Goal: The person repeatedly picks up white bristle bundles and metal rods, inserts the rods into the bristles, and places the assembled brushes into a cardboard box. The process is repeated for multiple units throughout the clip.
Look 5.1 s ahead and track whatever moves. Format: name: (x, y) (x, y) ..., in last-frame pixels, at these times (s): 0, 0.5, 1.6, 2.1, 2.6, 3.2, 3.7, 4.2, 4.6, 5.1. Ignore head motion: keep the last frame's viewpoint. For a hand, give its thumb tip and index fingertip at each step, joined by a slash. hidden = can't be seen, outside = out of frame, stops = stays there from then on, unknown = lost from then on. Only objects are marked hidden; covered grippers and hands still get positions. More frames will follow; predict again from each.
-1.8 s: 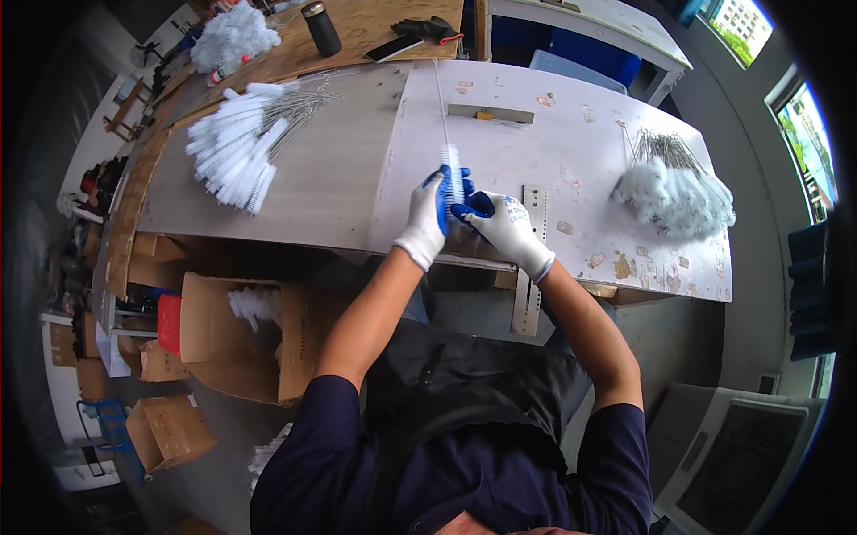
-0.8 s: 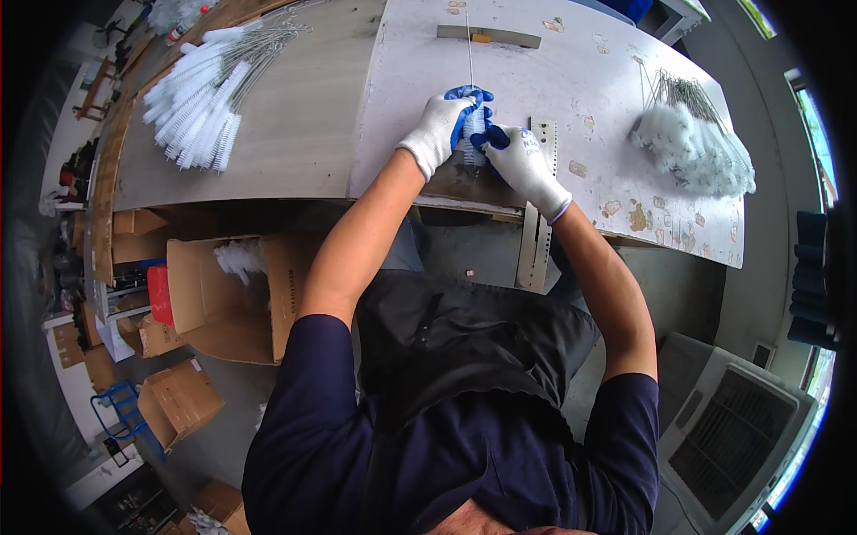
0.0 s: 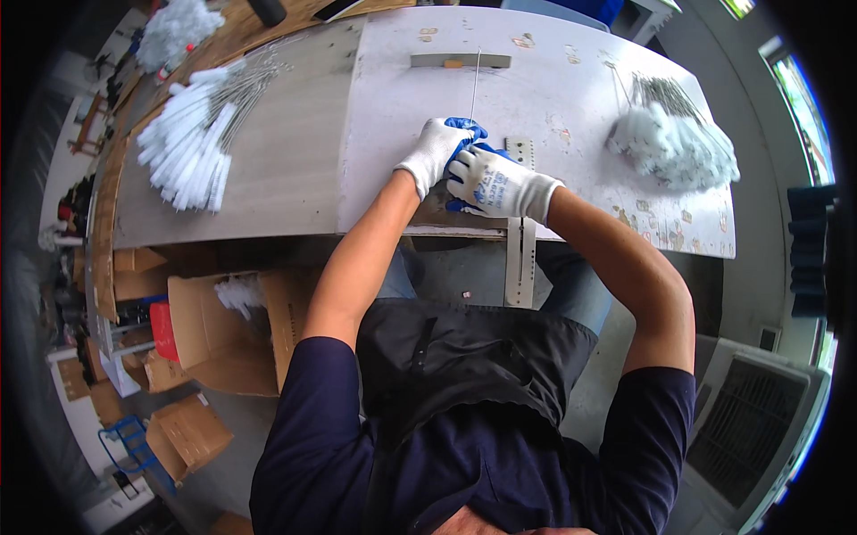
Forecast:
white bristle brush with wire handle: (471, 127) (443, 213) (433, 228) (404, 200) (460, 172) (434, 167) (428, 162) (441, 139) (669, 120) hidden
white bristle brush with wire handle: hidden hidden hidden hidden hidden hidden (239, 119) (360, 134) (356, 129) (415, 127)
left hand: (477, 134)/(486, 136) (434, 211)/(442, 207) (413, 239)/(416, 255) (374, 196)/(387, 187) (466, 134)/(477, 141) (286, 122)/(280, 119) (239, 137)/(233, 132) (353, 161)/(342, 153) (354, 158)/(339, 147) (404, 152)/(417, 144)
right hand: (460, 198)/(463, 188) (465, 209)/(469, 206) (462, 220)/(473, 203) (449, 218)/(465, 203) (458, 219)/(464, 207) (452, 210)/(466, 194) (456, 212)/(463, 185) (465, 189)/(477, 179) (661, 148)/(679, 148) (492, 172)/(500, 169)

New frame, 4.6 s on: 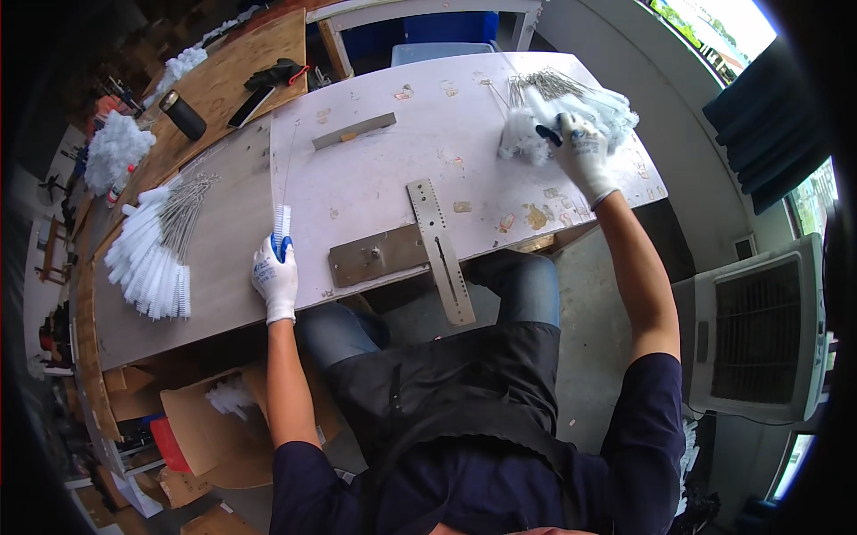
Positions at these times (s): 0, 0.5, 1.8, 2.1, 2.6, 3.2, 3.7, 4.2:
white bristle brush with wire handle: (283, 218) (325, 201) (357, 205) (369, 209) (365, 200) (404, 252) (440, 301) (370, 281)
left hand: (287, 243)/(273, 237) (323, 225)/(332, 215) (349, 186)/(361, 182) (361, 186)/(370, 185) (364, 192)/(369, 192) (344, 203)/(351, 198) (404, 284)/(418, 281) (356, 302)/(366, 314)
right hand: (541, 134)/(557, 125) (395, 217)/(403, 212) (362, 223)/(377, 230) (396, 236)/(380, 215) (386, 253)/(369, 234) (383, 254)/(386, 245) (391, 255)/(397, 254) (388, 267)/(399, 251)

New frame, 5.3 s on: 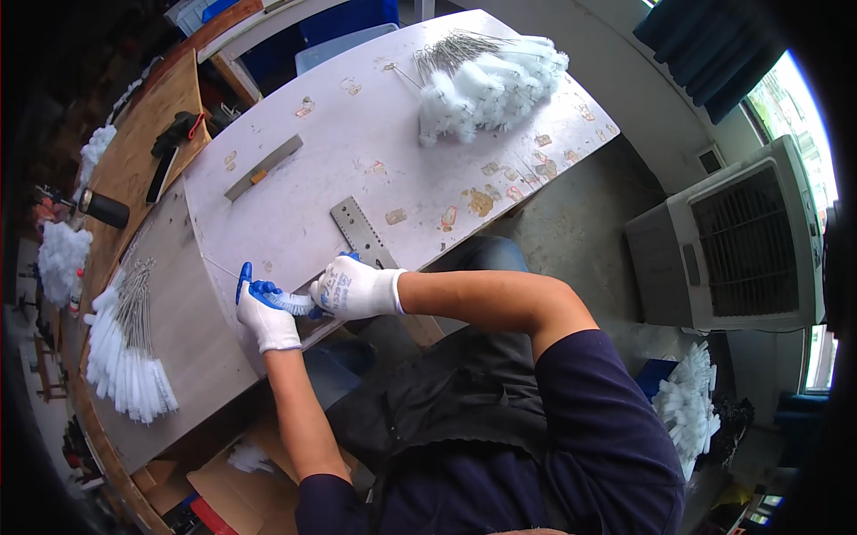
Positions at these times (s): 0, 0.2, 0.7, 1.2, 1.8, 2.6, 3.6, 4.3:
white bristle brush with wire handle: (284, 301) (303, 261) (292, 269) (294, 235) (458, 261) (406, 218) hidden hidden
bunch of white tufted wire brushes: (487, 83) (487, 83) (487, 83) (487, 83) (487, 83) (487, 83) (490, 88) (485, 124)
left hand: (249, 273)/(251, 261) (286, 229)/(295, 220) (255, 261)/(265, 265) (278, 272)/(272, 271) (273, 269)/(266, 263) (282, 313)/(269, 299) (431, 86)/(396, 99) (452, 100)/(408, 104)
right hand: (332, 305)/(335, 293) (332, 308)/(337, 300) (320, 293)/(335, 273) (328, 255)/(321, 232) (488, 296)/(484, 288) (439, 260)/(437, 235) (515, 33)/(522, 26) (495, 80)/(510, 75)

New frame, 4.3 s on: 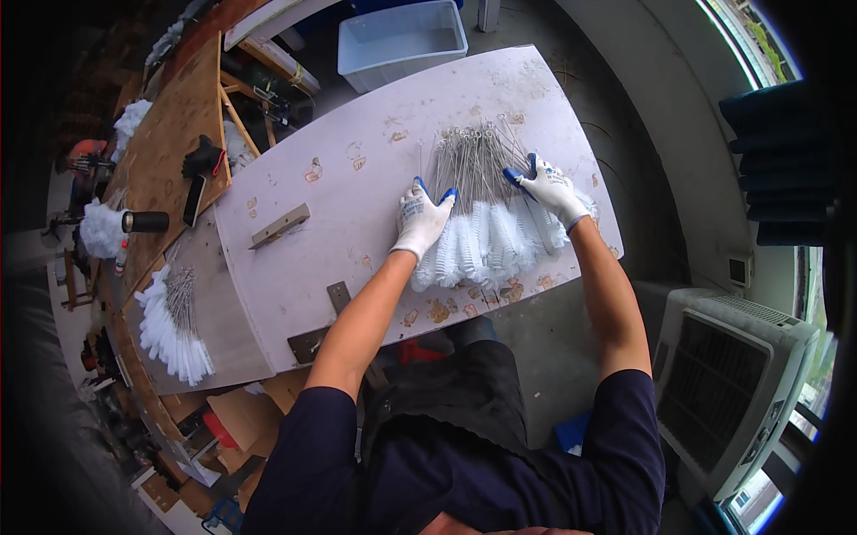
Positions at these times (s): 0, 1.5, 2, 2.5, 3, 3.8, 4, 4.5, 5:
bunch of white tufted wire brushes: (485, 217) (448, 328) (309, 358) (253, 391) (245, 424) (243, 470) (240, 481) (242, 480) (257, 465)
left hand: (453, 195)/(414, 180) (403, 268)/(423, 264) (298, 313)/(288, 280) (243, 362)/(217, 335) (233, 384)/(211, 370) (220, 441)/(212, 433) (222, 452)/(218, 449) (228, 454)/(226, 454) (239, 440)/(236, 438)
right hand: (508, 176)/(536, 157) (433, 253)/(434, 269) (266, 307)/(279, 289) (222, 354)/(228, 336) (213, 413)/(218, 379) (229, 444)/(231, 438) (230, 466)/(230, 452) (233, 459)/(235, 455) (247, 431)/(245, 423)

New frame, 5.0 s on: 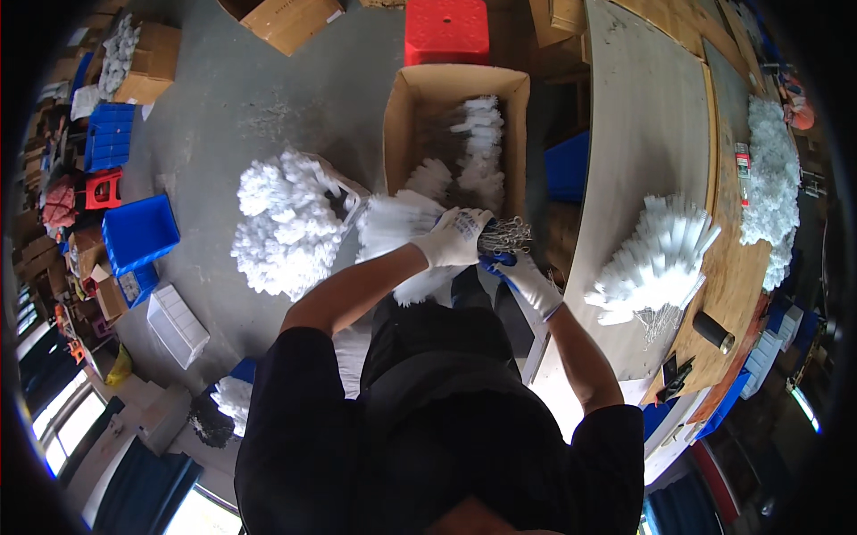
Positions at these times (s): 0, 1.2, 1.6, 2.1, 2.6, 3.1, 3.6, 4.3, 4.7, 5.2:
bunch of white tufted wire brushes: (428, 243) (431, 153) (430, 160) (429, 148) (432, 151) (428, 160) stops
left hand: (489, 252)/(489, 223) (458, 168)/(462, 161) (459, 172)/(464, 159) (463, 171)/(463, 150) (463, 165)/(464, 145) (483, 219)/(477, 206) (440, 248)/(432, 231) (395, 242)/(392, 228) (512, 322)/(521, 310) (699, 255)/(712, 236)
right hand: (492, 264)/(496, 238) (612, 163)/(636, 147) (614, 196)/(625, 160) (612, 175)/(623, 149) (628, 185)/(637, 162) (622, 154)/(642, 143) (610, 154)/(627, 149) (465, 337)/(475, 331) (521, 371)/(519, 367) (541, 361)/(537, 354)

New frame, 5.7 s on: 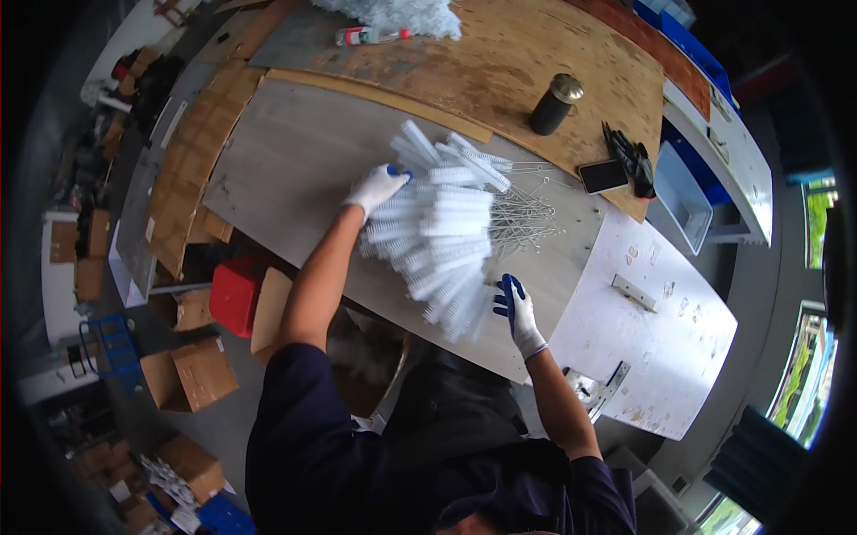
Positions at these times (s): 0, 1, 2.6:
fanned pile of white wire brushes: (449, 227) (484, 254) (468, 300)
left hand: (408, 177)/(393, 171) (552, 322)/(550, 303) (553, 312)/(550, 303)
right hand: (509, 283)/(504, 275) (588, 365)/(587, 358) (576, 422)/(576, 410)

